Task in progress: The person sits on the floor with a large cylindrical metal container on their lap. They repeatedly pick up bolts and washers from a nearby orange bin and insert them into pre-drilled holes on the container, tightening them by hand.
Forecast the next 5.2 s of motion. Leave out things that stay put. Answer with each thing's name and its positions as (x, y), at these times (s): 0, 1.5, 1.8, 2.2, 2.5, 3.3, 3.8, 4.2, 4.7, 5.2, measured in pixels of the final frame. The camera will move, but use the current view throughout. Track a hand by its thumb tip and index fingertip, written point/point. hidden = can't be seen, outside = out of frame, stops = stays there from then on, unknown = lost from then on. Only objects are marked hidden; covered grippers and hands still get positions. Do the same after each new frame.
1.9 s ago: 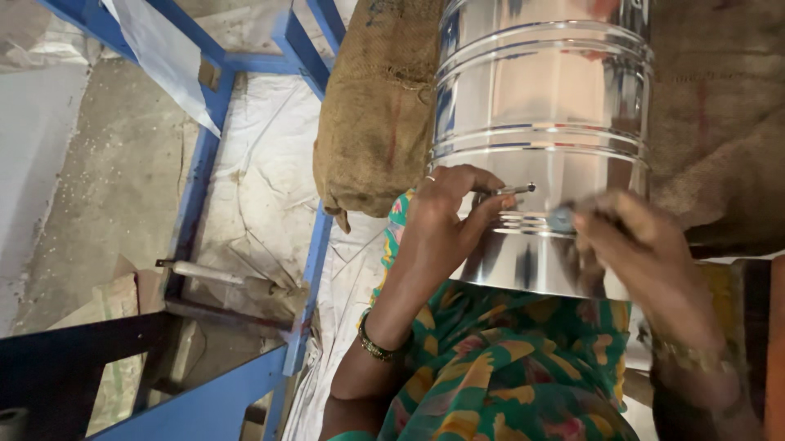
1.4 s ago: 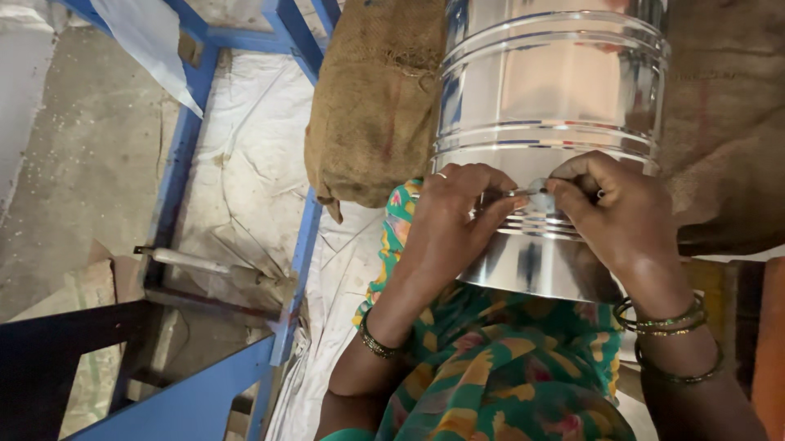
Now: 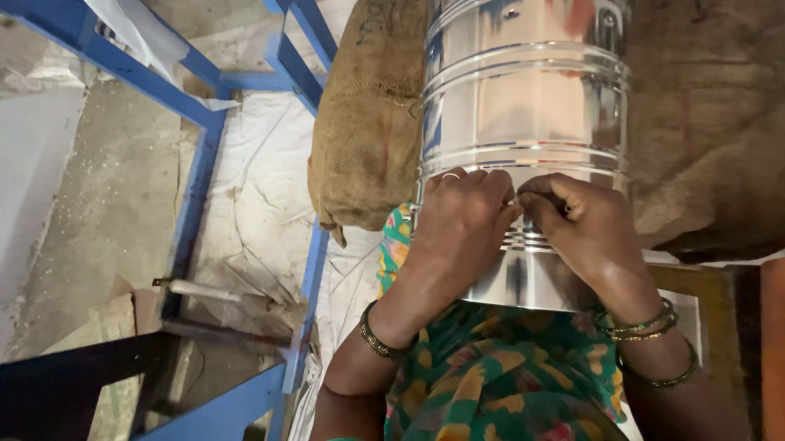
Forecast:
small steel bolt: (515, 202) (514, 208) (520, 210) (521, 213) stops
left hand: (520, 210)/(502, 200) (532, 212)/(517, 196) (534, 217)/(523, 203) (536, 220)/(525, 206) stops
right hand: (527, 198)/(524, 192) (558, 251)/(551, 227) (594, 239)/(566, 226) unknown

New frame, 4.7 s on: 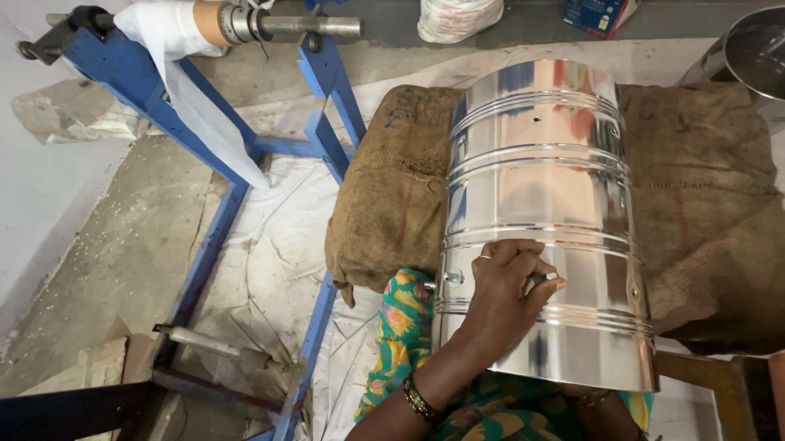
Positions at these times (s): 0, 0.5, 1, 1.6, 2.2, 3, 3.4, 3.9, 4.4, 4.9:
large ribbed steel cylinder: (542, 223) (537, 225) (538, 225) (539, 225) (539, 225) (540, 225) (542, 225) (539, 225) (540, 229) (520, 220)
small steel bolt: (547, 277) (545, 278) (545, 277) (546, 279) (549, 279) (552, 279) (558, 282) (553, 279) (556, 282) (508, 276)
left hand: (556, 288)/(546, 275) (554, 287)/(546, 276) (553, 287)/(545, 275) (558, 289)/(550, 276) (561, 288)/(552, 278) (561, 292)/(548, 272) (565, 291)/(557, 284) (565, 291)/(557, 276) (567, 290)/(561, 283) (517, 284)/(511, 273)

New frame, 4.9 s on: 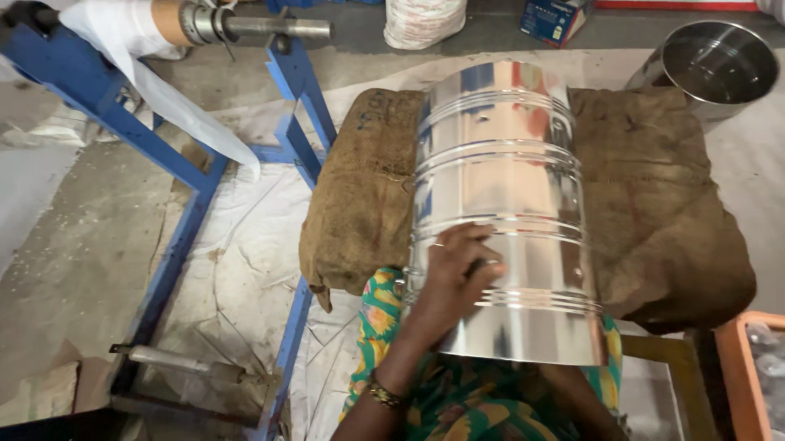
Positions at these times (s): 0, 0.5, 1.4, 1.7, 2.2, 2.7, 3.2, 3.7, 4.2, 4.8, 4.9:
large ribbed steel cylinder: (500, 212) (474, 206) (505, 201) (512, 203) (504, 195) stops
small steel bolt: (489, 263) (416, 266) (414, 254) (414, 252) hidden hidden hidden hidden hidden hidden hidden
small steel bolt: hidden hidden hidden hidden hidden hidden hidden outside outside (715, 405) (686, 386)
left hand: (498, 271)/(492, 261) (424, 268)/(425, 264) (410, 253)/(410, 249) (406, 256)/(409, 250) (492, 276)/(496, 236) (486, 269)/(490, 256) stops
right hand: (529, 345)/(526, 334) (539, 349)/(550, 335) (585, 341)/(607, 296) (573, 329)/(607, 286) (585, 334)/(614, 294) outside outside outside outside (742, 440)/outside outside

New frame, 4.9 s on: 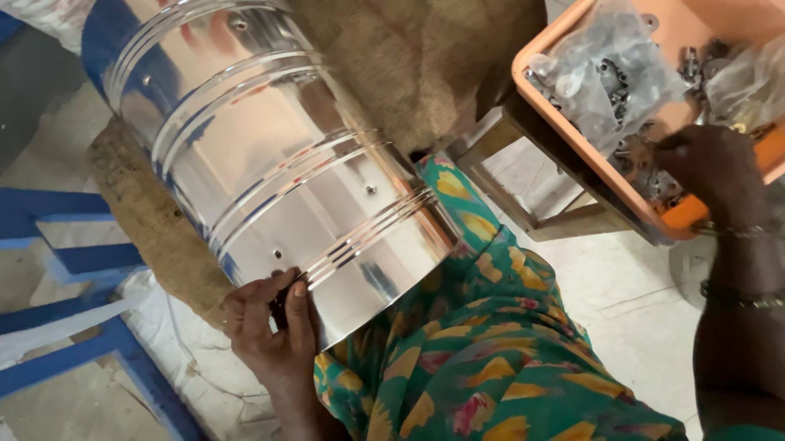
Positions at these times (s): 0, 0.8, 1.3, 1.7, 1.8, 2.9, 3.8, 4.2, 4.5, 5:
large ribbed steel cylinder: (270, 157) (286, 170) (286, 170) (286, 170) (286, 170) (286, 170) (276, 170) (272, 173) (273, 178) (257, 164)
small steel bolt: (541, 186) (288, 282) (262, 283) (269, 276) (270, 276) (270, 279) (245, 265) (233, 264) (248, 263) (246, 260)
flat metal washer: hidden (315, 252) (266, 264) (253, 276) (250, 277) (272, 277) (250, 260) hidden hidden hidden
left hand: (299, 281)/(288, 273) (297, 289)/(275, 277) (268, 291)/(248, 279) (276, 286)/(260, 272) (276, 286)/(260, 272) (282, 291)/(258, 277) (255, 270)/(239, 260) (243, 267)/(229, 258) (256, 267)/(236, 258) (262, 253)/(247, 246)
right hand: (649, 155)/(661, 153) (308, 283)/(300, 265) (283, 220)/(255, 202) (284, 240)/(242, 212) (287, 242)/(242, 215) (283, 277)/(258, 220) (295, 231)/(291, 216) (294, 238)/(287, 224) (291, 247)/(278, 236) (394, 164)/(385, 159)

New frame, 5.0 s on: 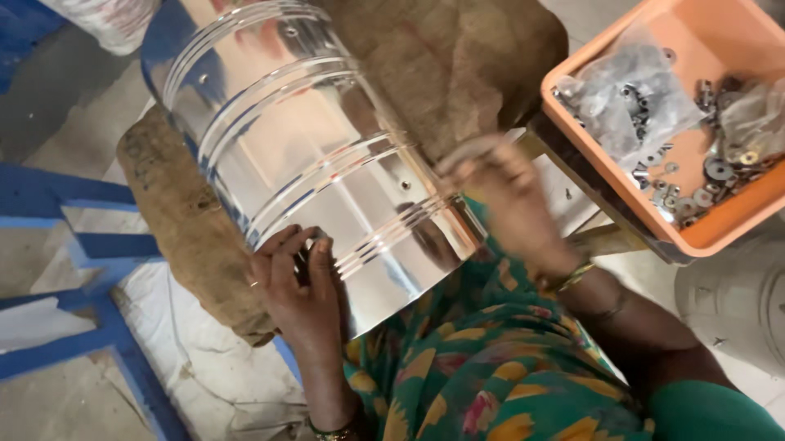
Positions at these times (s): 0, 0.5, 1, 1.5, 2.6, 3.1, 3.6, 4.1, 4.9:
large ribbed steel cylinder: (309, 159) (313, 150) (329, 144) (329, 144) (289, 163) (248, 199) (280, 186) (286, 194) (285, 193)
small steel bolt: (308, 245) (300, 255) (298, 252) (298, 251) (298, 250) (294, 254) (301, 251) (305, 253) (308, 251)
left hand: (323, 240)/(310, 231) (314, 247)/(304, 237) (308, 250)/(301, 240) (308, 247)/(300, 239) (312, 249)/(298, 241) (305, 251)/(290, 247) (316, 252)/(299, 248) (318, 252)/(304, 248) (320, 252)/(306, 245)
right hand: (464, 164)/(455, 158) (748, 126)/(748, 123) (695, 167)/(691, 159) (711, 169)/(712, 162) (668, 148)/(671, 146) (404, 378)/(395, 375) (377, 261)/(374, 254) (383, 253)/(380, 245) (383, 252)/(380, 242)

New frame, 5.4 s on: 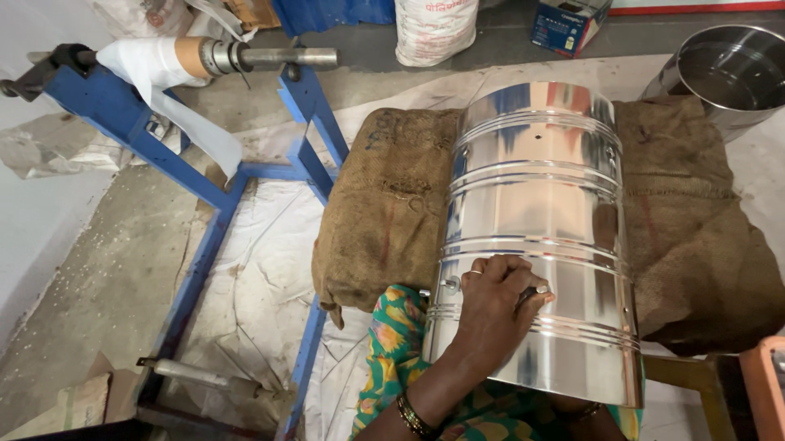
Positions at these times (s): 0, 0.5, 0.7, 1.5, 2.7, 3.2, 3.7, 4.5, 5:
small steel bolt: (538, 290) (538, 291) (538, 291) (542, 291) (546, 292) (545, 292) (544, 291) (538, 287) (488, 276)
flat metal washer: hidden hidden hidden hidden hidden hidden (536, 290) (510, 280) (495, 275)
left hand: (546, 301)/(540, 288) (544, 301)/(540, 288) (545, 301)/(542, 288) (547, 301)/(544, 290) (553, 301)/(549, 288) (552, 302)/(547, 290) (551, 302)/(541, 289) (544, 295)/(542, 286) (495, 282)/(489, 272)
right hand: (525, 333)/(523, 322) (530, 336)/(528, 323) (532, 336)/(530, 323) (538, 334)/(536, 321) (537, 333)/(536, 318) (536, 332)/(534, 317) (534, 333)/(532, 317) (558, 353)/(557, 335) (540, 370)/(537, 343)

